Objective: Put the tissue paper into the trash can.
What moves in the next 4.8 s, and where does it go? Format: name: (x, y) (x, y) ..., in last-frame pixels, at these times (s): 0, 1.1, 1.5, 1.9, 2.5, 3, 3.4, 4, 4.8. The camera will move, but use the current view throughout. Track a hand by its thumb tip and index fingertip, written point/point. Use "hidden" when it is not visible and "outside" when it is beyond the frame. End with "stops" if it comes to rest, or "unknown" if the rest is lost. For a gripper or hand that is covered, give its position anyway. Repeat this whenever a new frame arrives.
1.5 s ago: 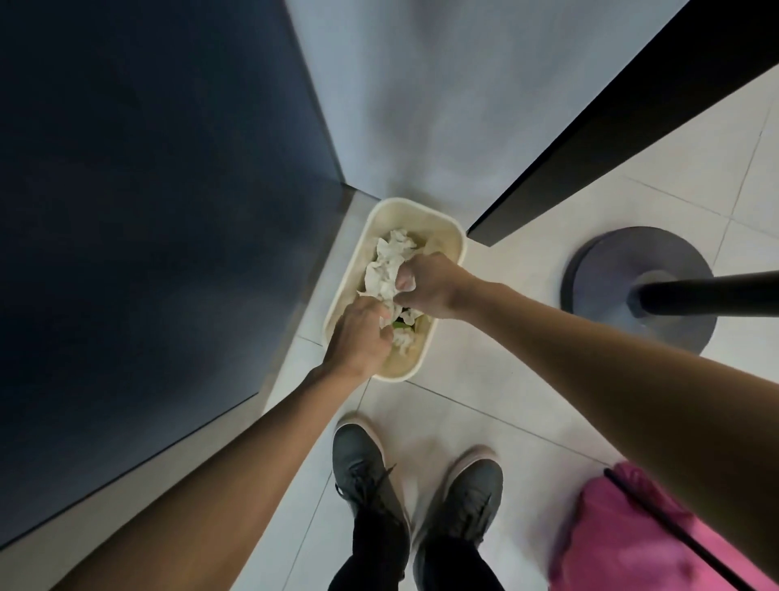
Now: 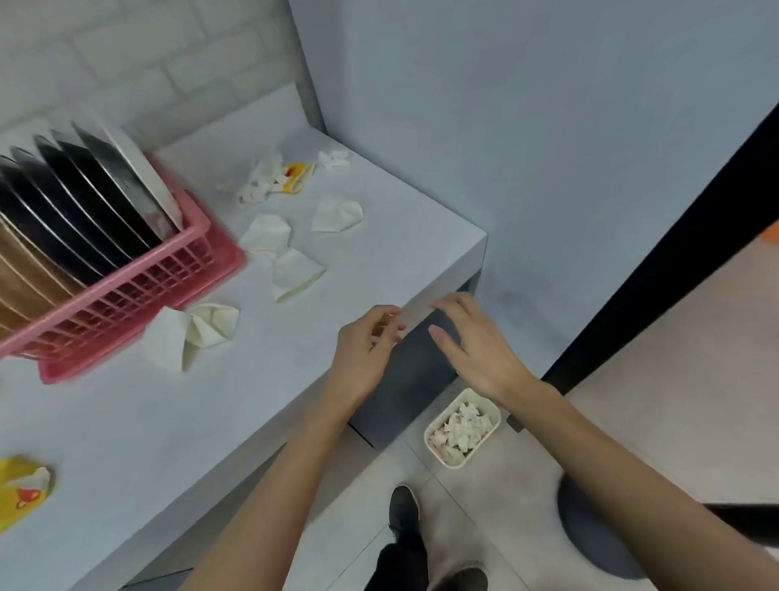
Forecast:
small crumpled white tissue: (333, 160) (333, 160) (332, 157) (328, 160) (333, 172) (330, 137) hidden hidden (482, 330)
crumpled white tissue: (270, 166) (270, 166) (273, 159) (273, 168) (260, 141) (274, 132) (281, 123) (331, 202) (416, 335)
left hand: (393, 321)/(402, 313) (263, 164)/(270, 155) (261, 157)/(258, 136) (255, 168)/(261, 152) (239, 133)/(245, 137) (265, 130)/(264, 136) (268, 114)/(283, 116) (323, 118)/(331, 144) (409, 325)/(422, 333)
right hand: (434, 325)/(428, 304) (331, 151)/(328, 144) (336, 154)/(337, 140) (320, 156)/(326, 139) (335, 160)/(329, 160) (321, 137)/(329, 138) (325, 116)/(325, 125) (347, 115)/(371, 160) (478, 329)/(465, 313)

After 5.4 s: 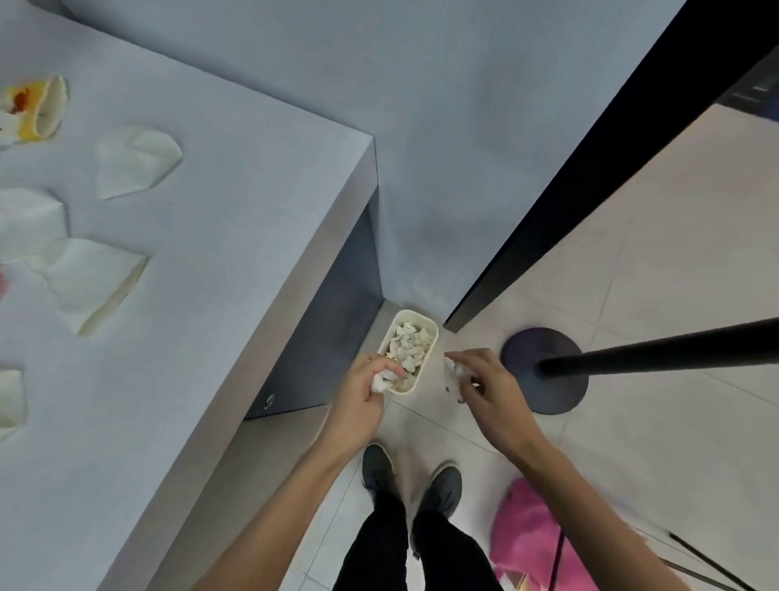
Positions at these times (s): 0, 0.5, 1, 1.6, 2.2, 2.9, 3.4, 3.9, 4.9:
small crumpled white tissue: (458, 375) (437, 361) (406, 342) hidden hidden hidden hidden hidden hidden
crumpled white tissue: (383, 380) (398, 369) (402, 366) hidden hidden hidden hidden hidden hidden
left hand: (374, 398)/(407, 380) (402, 374)/(402, 360) (402, 372)/(396, 352) (374, 364)/(388, 354) (89, 289)/(98, 255) outside outside outside outside
right hand: (461, 380)/(443, 358) (439, 361)/(432, 356) (414, 345)/(416, 328) (401, 344)/(397, 352) (160, 234)/(154, 256) (86, 105)/(79, 98) (96, 105)/(94, 76) stops

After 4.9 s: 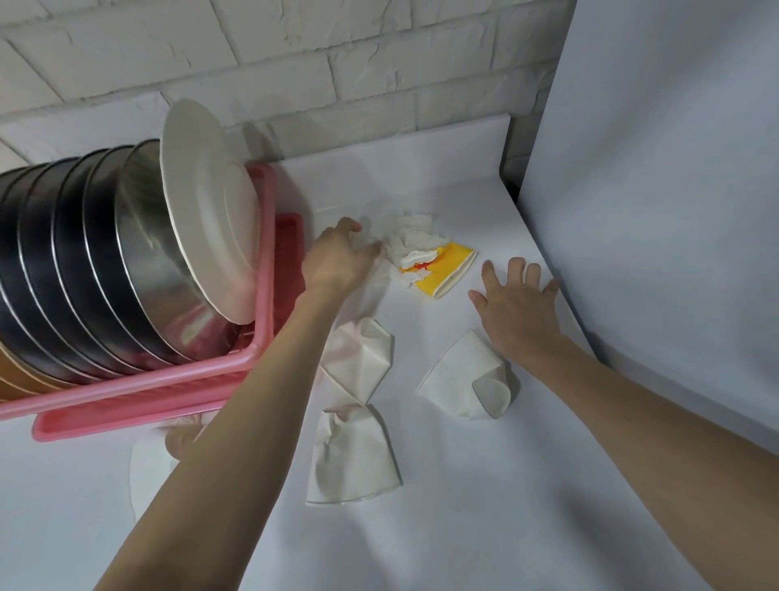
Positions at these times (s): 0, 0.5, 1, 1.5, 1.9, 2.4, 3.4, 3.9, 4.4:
twisted white tissue: (363, 241) (365, 239) (358, 280) (361, 252) (382, 264) (385, 265) hidden hidden (400, 204)
thin crumpled white tissue: (414, 235) (414, 235) (414, 235) (414, 235) (414, 235) (391, 228) (457, 230) (490, 268) (500, 303)
small white tissue scrap: (346, 230) (346, 230) (346, 230) (346, 230) (346, 230) (346, 230) (346, 230) (371, 218) (406, 202)
left hand: (375, 241)/(359, 232) (359, 247)/(356, 265) (361, 283)/(352, 297) (377, 251)/(378, 286) (377, 265)/(378, 269) (380, 271)/(379, 265) (380, 246)/(375, 260) (355, 236)/(351, 220) (400, 214)/(403, 216)
right hand: (477, 292)/(494, 262) (478, 293)/(494, 264) (479, 292)/(495, 264) (478, 294)/(496, 266) (477, 294)/(493, 269) (384, 249)/(379, 214) (421, 152)/(432, 184) (468, 245)/(462, 276) (495, 255)/(469, 268)

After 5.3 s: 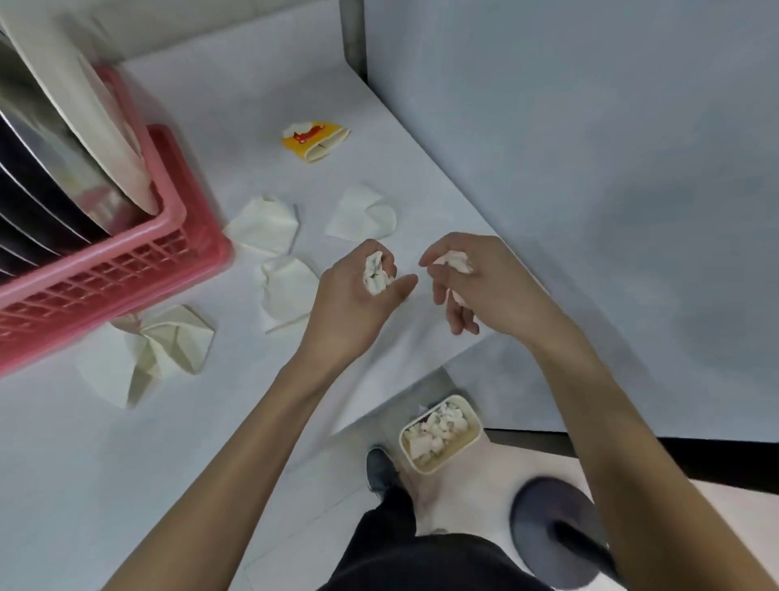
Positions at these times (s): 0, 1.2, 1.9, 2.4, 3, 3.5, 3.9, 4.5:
twisted white tissue: (376, 273) (437, 458) (456, 432) (443, 437) hidden hidden hidden hidden
thin crumpled white tissue: (455, 267) hidden (478, 430) (453, 429) hidden hidden hidden hidden
small white tissue scrap: (376, 273) (435, 455) hidden hidden hidden hidden hidden hidden
left hand: (412, 277)/(386, 283) (456, 461)/(434, 470) (458, 439)/(460, 420) (444, 422)/(451, 422) (436, 433)/(443, 436) (406, 506)/(419, 507) (354, 588)/(375, 586) outside
right hand: (436, 266)/(427, 272) (481, 474)/(492, 511) (473, 432)/(469, 426) (460, 433)/(456, 426) (457, 445)/(449, 443) (456, 517)/(451, 498) outside/(404, 583) outside

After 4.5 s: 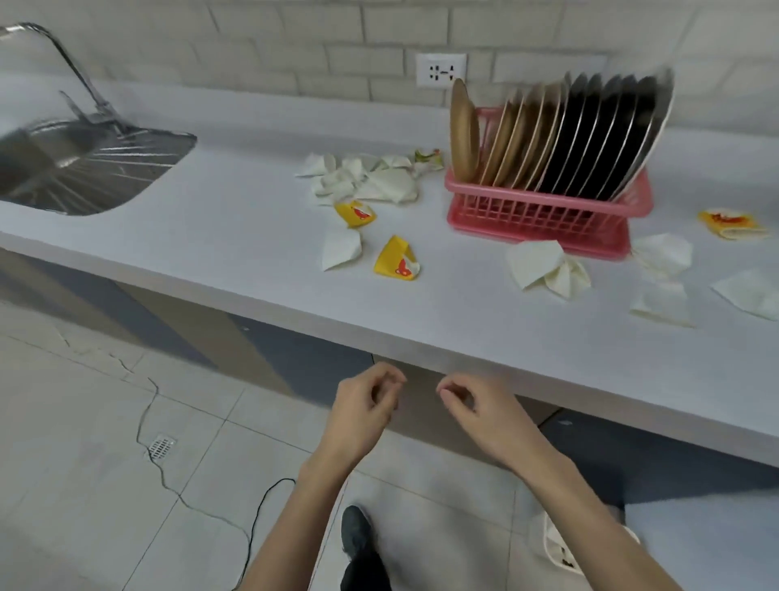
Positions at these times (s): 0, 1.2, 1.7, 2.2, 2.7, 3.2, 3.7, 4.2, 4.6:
crumpled white tissue: (324, 195) (325, 177) (301, 162) (296, 150) (342, 123) (357, 127) (372, 131) (364, 105) (338, 116)
crumpled white tissue: (352, 171) (352, 171) (352, 171) (343, 166) (423, 153) (425, 156) (428, 158) (400, 135) (416, 153)
left hand: (397, 385)/(406, 388) (336, 193)/(327, 200) (310, 195)/(310, 194) (304, 177)/(311, 170) (366, 140)/(356, 148) (394, 170)/(386, 168) (387, 158)/(385, 158) (386, 125)/(388, 126) (363, 140)/(366, 140)
right hand: (444, 391)/(435, 400) (391, 193)/(385, 196) (359, 170)/(346, 164) (345, 158)/(346, 160) (420, 135)/(419, 137) (409, 172)/(416, 171) (416, 157)/(416, 154) (385, 112)/(382, 121) (395, 146)/(402, 154)

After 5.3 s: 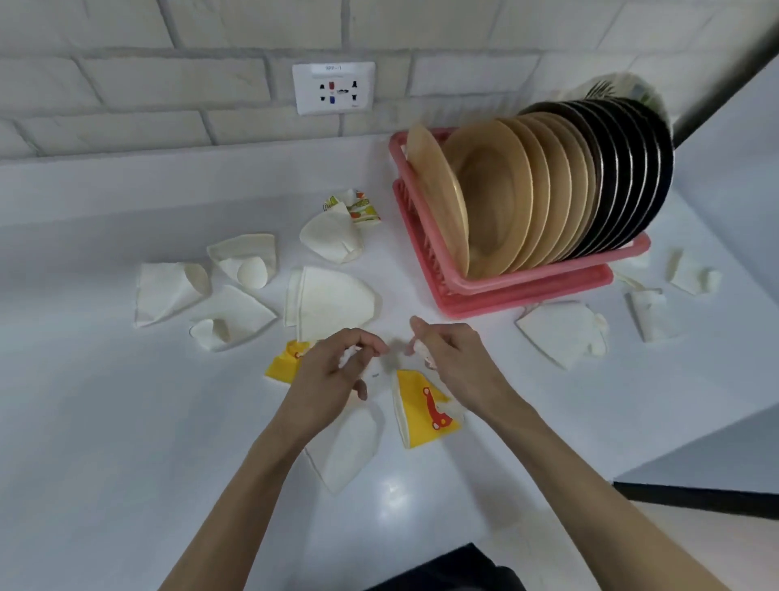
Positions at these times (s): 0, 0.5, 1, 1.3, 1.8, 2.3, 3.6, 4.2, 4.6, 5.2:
crumpled white tissue: (353, 355) (478, 386) (560, 340) (554, 333) (545, 324) (551, 336) outside (619, 491) (579, 472) (586, 483)
crumpled white tissue: (422, 351) (557, 418) (691, 416) (668, 374) (652, 362) (676, 362) outside (639, 514) (596, 467) (612, 472)
white tissue piece: hidden hidden hidden hidden (560, 325) (553, 333) outside (611, 496) (559, 488) (584, 485)
left hand: (365, 349)/(384, 355) (487, 381)/(504, 394) (564, 350)/(566, 328) (564, 326)/(568, 298) (546, 324)/(553, 307) (551, 341)/(546, 339) outside (614, 483)/(621, 488) (571, 475)/(581, 478) (577, 489)/(585, 486)
right hand: (412, 320)/(415, 360) (558, 408)/(537, 405) (644, 398)/(706, 432) (635, 364)/(671, 394) (629, 355)/(638, 377) (650, 354)/(656, 374) outside (623, 508)/(625, 501) (592, 466)/(594, 462) (609, 490)/(608, 484)

